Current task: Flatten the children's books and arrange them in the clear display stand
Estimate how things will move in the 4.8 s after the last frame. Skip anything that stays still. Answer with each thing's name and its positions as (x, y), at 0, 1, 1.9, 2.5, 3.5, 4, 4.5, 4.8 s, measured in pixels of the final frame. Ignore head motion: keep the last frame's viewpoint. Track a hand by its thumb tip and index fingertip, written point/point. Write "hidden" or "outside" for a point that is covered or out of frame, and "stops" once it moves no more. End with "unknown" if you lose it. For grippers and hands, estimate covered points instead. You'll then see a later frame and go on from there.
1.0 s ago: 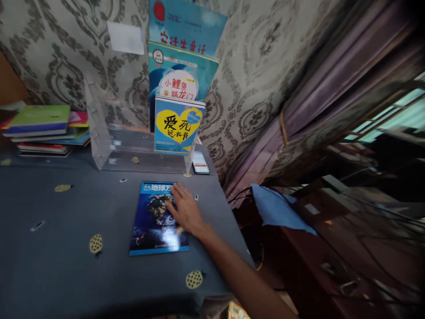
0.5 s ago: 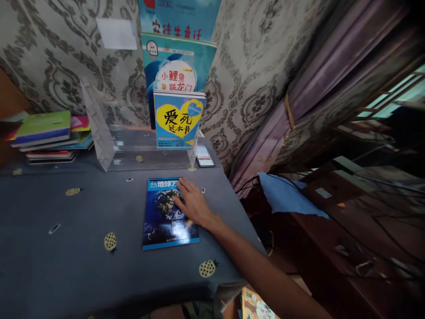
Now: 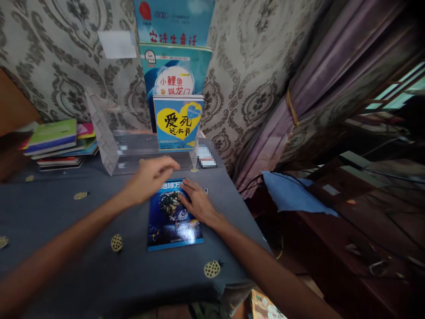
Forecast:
left hand: (174, 176)/(179, 176) (176, 186)/(189, 183) (177, 192)/(189, 192) (181, 195)/(191, 194) (178, 197)/(190, 195) (179, 201)/(191, 199) (180, 204)/(190, 203) (182, 208)/(192, 209)
right hand: (180, 195)/(177, 186) (194, 187)/(185, 183) (199, 197)/(186, 193) (200, 197)/(186, 196) (200, 201)/(185, 197) (202, 206)/(188, 204) (202, 207)/(188, 209) (202, 208)/(188, 212)

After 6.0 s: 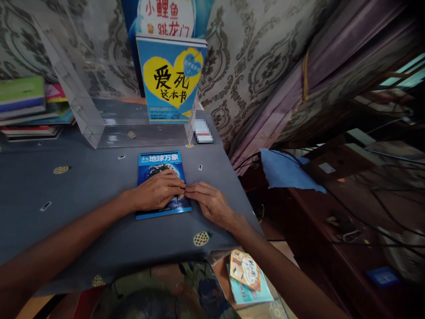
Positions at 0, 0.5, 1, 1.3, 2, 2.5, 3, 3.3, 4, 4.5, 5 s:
left hand: (177, 191)/(186, 196) (177, 199)/(190, 202) (175, 204)/(191, 206) (174, 207)/(189, 207) (154, 224)/(170, 215) (123, 229)/(146, 219) (124, 227)/(144, 218) (125, 223)/(143, 217) (127, 215)/(145, 210) (137, 190)/(148, 187) (143, 165)/(152, 162)
right hand: (197, 196)/(181, 198) (199, 205)/(181, 203) (199, 210)/(181, 205) (201, 213)/(182, 207) (200, 219)/(182, 211) (192, 222)/(172, 216) (154, 214)/(132, 207) (153, 206)/(131, 203) (144, 187)/(131, 183) (143, 174)/(132, 168) (160, 164)/(153, 156)

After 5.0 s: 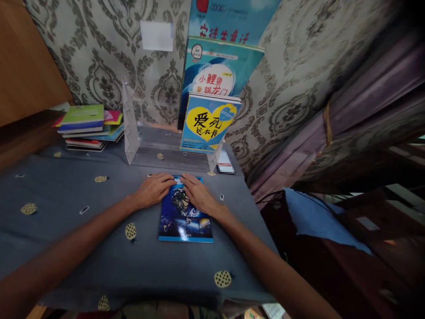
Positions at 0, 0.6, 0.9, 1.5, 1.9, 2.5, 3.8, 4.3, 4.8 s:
blue Earth cover book: (186, 207) (186, 207) (186, 207) (186, 207) (186, 207) (186, 207) (186, 190) (188, 182) (187, 186)
left hand: (169, 186)/(177, 184) (170, 186)/(177, 183) (170, 187)/(177, 183) (169, 186)/(176, 182) (169, 186)/(176, 182) (169, 185)/(175, 180) (170, 169)/(177, 173) unknown
right hand: (184, 187)/(177, 178) (198, 198)/(195, 184) (198, 216)/(197, 191) (199, 240)/(199, 198) (201, 245)/(199, 199) (202, 247)/(199, 200) (204, 208)/(204, 182) (210, 192)/(207, 193) (212, 199)/(208, 197)

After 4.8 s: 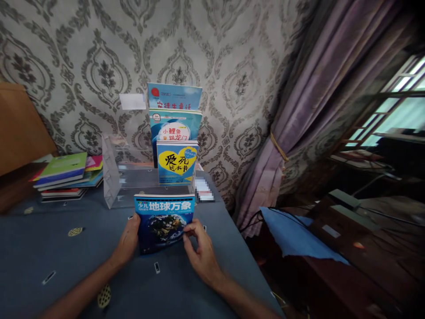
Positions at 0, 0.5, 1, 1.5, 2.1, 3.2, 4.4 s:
blue Earth cover book: (164, 224) (159, 227) (162, 235) (162, 209) (175, 176) (178, 181) (177, 180)
left hand: (137, 214)/(146, 221) (139, 224)/(141, 236) (136, 235)/(137, 253) (144, 205)/(143, 219) (156, 172)/(158, 172) (160, 181)/(158, 183) (160, 179)/(156, 183)
right hand: (188, 234)/(183, 233) (187, 234)/(187, 231) (191, 232)/(183, 230) (187, 215)/(182, 211) (191, 181)/(188, 181) (196, 179)/(195, 172) (194, 172)/(197, 165)

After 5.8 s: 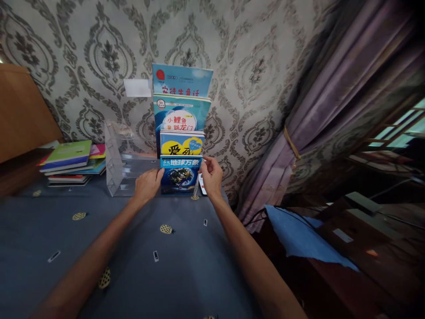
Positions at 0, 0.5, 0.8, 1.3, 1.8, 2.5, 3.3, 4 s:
lime green book: (70, 151) (70, 151) (70, 151) (70, 151) (72, 150) (69, 159) (64, 193) (71, 219)
left hand: (162, 170)/(159, 177) (163, 171)/(159, 177) (149, 174)/(147, 181) (82, 164)/(73, 159) (87, 158)/(81, 157) (70, 174)/(76, 159) (50, 217)/(71, 198) (82, 196)/(85, 190)
right hand: (202, 161)/(201, 158) (204, 160)/(203, 156) (189, 168)/(185, 164) (148, 227)/(140, 229) (151, 228)/(144, 230) (150, 228)/(145, 233) stops

